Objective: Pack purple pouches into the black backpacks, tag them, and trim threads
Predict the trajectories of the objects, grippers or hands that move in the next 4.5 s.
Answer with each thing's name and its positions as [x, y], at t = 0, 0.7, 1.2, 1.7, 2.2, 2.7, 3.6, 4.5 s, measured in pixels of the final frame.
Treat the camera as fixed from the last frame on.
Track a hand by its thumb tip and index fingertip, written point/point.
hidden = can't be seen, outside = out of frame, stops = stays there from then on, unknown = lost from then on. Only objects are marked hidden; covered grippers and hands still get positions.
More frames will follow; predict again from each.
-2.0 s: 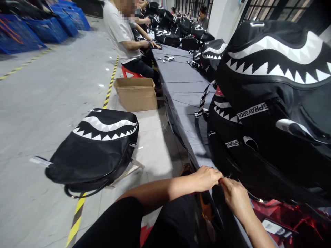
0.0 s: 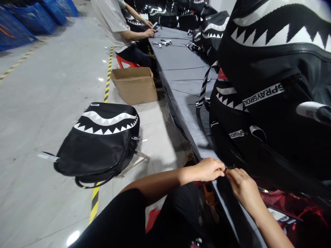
dark red hang tag with white barcode label: hidden hidden hidden [208, 182] [196, 166] [198, 165] [207, 176] [207, 176]
red hang tag with red string: hidden hidden hidden hidden hidden hidden [298, 211] [300, 233]
left hand: [223, 175]/[223, 176] [222, 175]/[222, 178] [222, 175]/[220, 175] [222, 176]/[221, 176] [225, 178]/[224, 177] [227, 180]/[227, 179] [302, 227]/[305, 222] [294, 231]/[287, 232]
right hand: [228, 175]/[225, 176] [227, 174]/[225, 177] [229, 175]/[229, 176] [230, 177]/[231, 176] [235, 181]/[237, 179] [237, 183]/[240, 181] [307, 211]/[297, 208] [286, 235]/[269, 219]

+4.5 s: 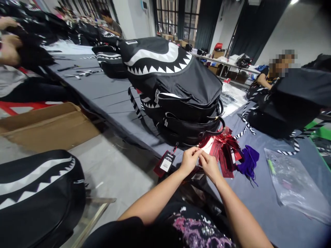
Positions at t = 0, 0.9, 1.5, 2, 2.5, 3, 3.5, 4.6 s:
red hang tag with red string: [205, 149] [195, 144] [185, 148] [195, 143] [199, 143] [208, 149] hidden [206, 148]
left hand: [201, 150]/[202, 153] [200, 140]/[201, 138] [191, 143]/[192, 141] [198, 140]/[203, 138] [200, 139]/[201, 140] [199, 145]/[198, 146] [199, 146]/[199, 147] [200, 146]/[201, 147]
right hand: [201, 154]/[196, 155] [210, 137]/[209, 138] [208, 131]/[207, 131] [206, 135]/[204, 133] [203, 137]/[202, 139] [200, 145]/[198, 145] [202, 146]/[201, 147] [205, 142]/[205, 143]

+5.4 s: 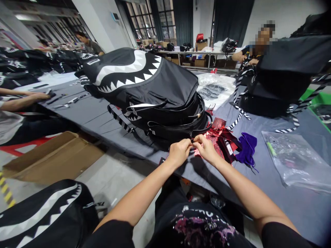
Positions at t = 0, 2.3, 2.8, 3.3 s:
black shark-mouth backpack: [165, 123] hidden [170, 117] [170, 118]
right hand: [195, 143]/[195, 142] [326, 182]/outside unknown

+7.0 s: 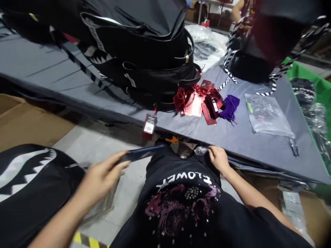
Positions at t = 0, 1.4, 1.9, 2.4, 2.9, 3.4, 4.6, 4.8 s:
red hang tag with red string: hidden hidden hidden hidden [207, 93] [210, 93] [209, 106] [204, 116]
black shark-mouth backpack: [142, 65] [142, 65] [148, 66] [143, 71] [148, 73] stops
left hand: [125, 165]/[129, 155] [198, 119]/[202, 119] [162, 63]/[162, 63] [166, 64]/[163, 65] [206, 98]/[203, 89] unknown

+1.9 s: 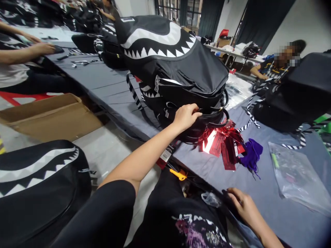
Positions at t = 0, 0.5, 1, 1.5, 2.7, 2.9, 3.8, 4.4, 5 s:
red hang tag with red string: hidden hidden [229, 136] [231, 135] [231, 154] [227, 166] [184, 134] [189, 130] [188, 132]
left hand: [198, 111]/[197, 110] [203, 116]/[200, 116] [228, 143]/[226, 132] unknown
right hand: [228, 192]/[225, 191] [244, 163]/[241, 161] [230, 133]/[228, 132] [231, 134]/[230, 135] [246, 133]/[243, 134] [250, 130]/[248, 130] [212, 116]/[210, 115] [202, 117]/[197, 115] [202, 119]/[196, 116]

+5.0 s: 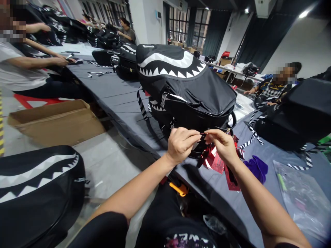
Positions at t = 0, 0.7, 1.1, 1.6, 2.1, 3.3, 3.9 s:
red hang tag with red string: [197, 149] [198, 154] [198, 154] [199, 154] [200, 151] [203, 153] [201, 151]
left hand: [198, 139]/[202, 137] [203, 141]/[204, 142] [202, 142]/[203, 142] [198, 142]/[199, 143] [198, 143]/[200, 145] [200, 143]/[202, 144] [202, 140]/[203, 140]
right hand: [210, 137]/[205, 134] [207, 140]/[204, 144] [206, 140]/[203, 144] [204, 141]/[204, 146] [205, 141]/[204, 145] [208, 140]/[207, 142] [208, 139]/[209, 138]

